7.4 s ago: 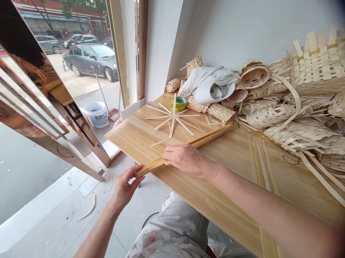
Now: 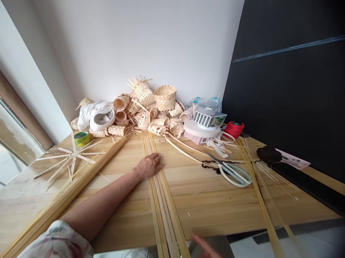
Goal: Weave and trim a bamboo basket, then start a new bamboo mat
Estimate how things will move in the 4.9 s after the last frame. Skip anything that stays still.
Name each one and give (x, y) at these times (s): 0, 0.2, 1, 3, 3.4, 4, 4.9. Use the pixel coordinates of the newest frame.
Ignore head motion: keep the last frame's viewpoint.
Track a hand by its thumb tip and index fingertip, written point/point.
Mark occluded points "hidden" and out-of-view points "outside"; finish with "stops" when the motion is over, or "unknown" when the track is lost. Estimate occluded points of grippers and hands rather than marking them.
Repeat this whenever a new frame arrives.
row of flat bamboo strips: (161, 197) (162, 201) (163, 204) (159, 186) stops
left hand: (163, 166)/(161, 161) (163, 166)/(162, 161) (164, 166)/(162, 161) (162, 165)/(160, 163) (105, 162)/(108, 152) (54, 196)/(65, 180) (35, 238)/(54, 212)

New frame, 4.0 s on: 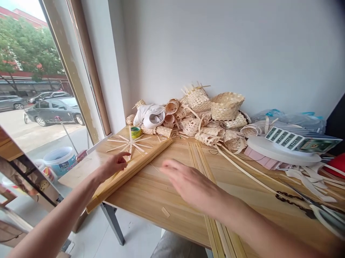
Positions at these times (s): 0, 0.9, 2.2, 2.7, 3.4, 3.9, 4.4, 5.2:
single bamboo strip: hidden (122, 165) (222, 228) (212, 206) (200, 195) (195, 198) (201, 198) (206, 208)
left hand: (128, 165)/(132, 157) (113, 189)/(122, 177) (205, 158)/(198, 153) (198, 160)/(193, 154) (191, 161)/(192, 157) (192, 162)/(191, 158) (192, 162)/(192, 156) (195, 178)/(193, 165)
right hand: (175, 176)/(160, 178) (140, 136)/(140, 139) (207, 204)/(193, 196) (217, 244)/(208, 243) (209, 228)/(203, 237) (185, 230)/(189, 238) (215, 232)/(210, 234) (237, 210)/(225, 193)

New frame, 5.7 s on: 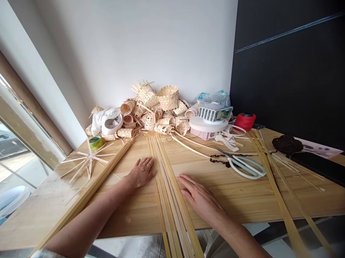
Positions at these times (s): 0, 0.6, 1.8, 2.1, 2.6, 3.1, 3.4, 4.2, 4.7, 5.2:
row of flat bamboo strips: (170, 195) (170, 195) (170, 195) (170, 195) (170, 195) (170, 195) (176, 202) (173, 202) stops
left hand: (155, 172)/(154, 160) (155, 172)/(155, 161) (156, 172)/(155, 161) (156, 172)/(155, 161) (157, 172)/(156, 161) (160, 174)/(163, 165) (165, 184)/(170, 174) (162, 181)/(169, 176) stops
right hand: (185, 189)/(176, 178) (186, 188)/(176, 179) (184, 188)/(176, 180) (184, 188)/(176, 180) (184, 189)/(176, 180) (189, 186)/(175, 181) (186, 182)/(174, 182) (180, 184)/(172, 190) (173, 189)/(165, 193) (170, 190)/(164, 198)

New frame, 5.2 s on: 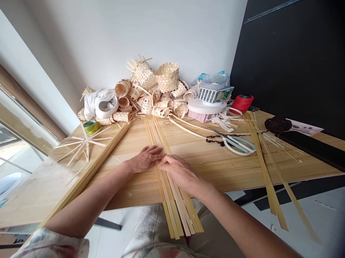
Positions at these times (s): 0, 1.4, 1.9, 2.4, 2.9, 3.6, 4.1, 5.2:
bundle of bamboo strips: (92, 168) (92, 168) (95, 171) (96, 171) (97, 171) (102, 171) (105, 170) (105, 171)
row of flat bamboo strips: (170, 179) (149, 156) stops
left hand: (160, 162)/(165, 157) (42, 229)/(49, 220) (42, 242)/(44, 230) (45, 245)/(43, 234) (43, 249)/(37, 242) (44, 247)/(48, 238) (49, 250)/(51, 237) (49, 252)/(47, 243)
right hand: (168, 168)/(162, 175) (111, 187)/(108, 199) (57, 217)/(59, 222) (59, 215)/(60, 219) (63, 208)/(64, 214) (71, 208)/(71, 214) (79, 205)/(75, 209) (78, 204)/(83, 205)

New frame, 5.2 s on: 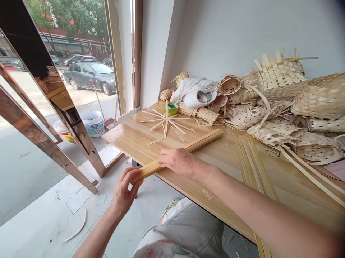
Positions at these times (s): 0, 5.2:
bundle of bamboo strips: (183, 151) (186, 133)
left hand: (139, 178)/(141, 172) (240, 157)/(243, 150)

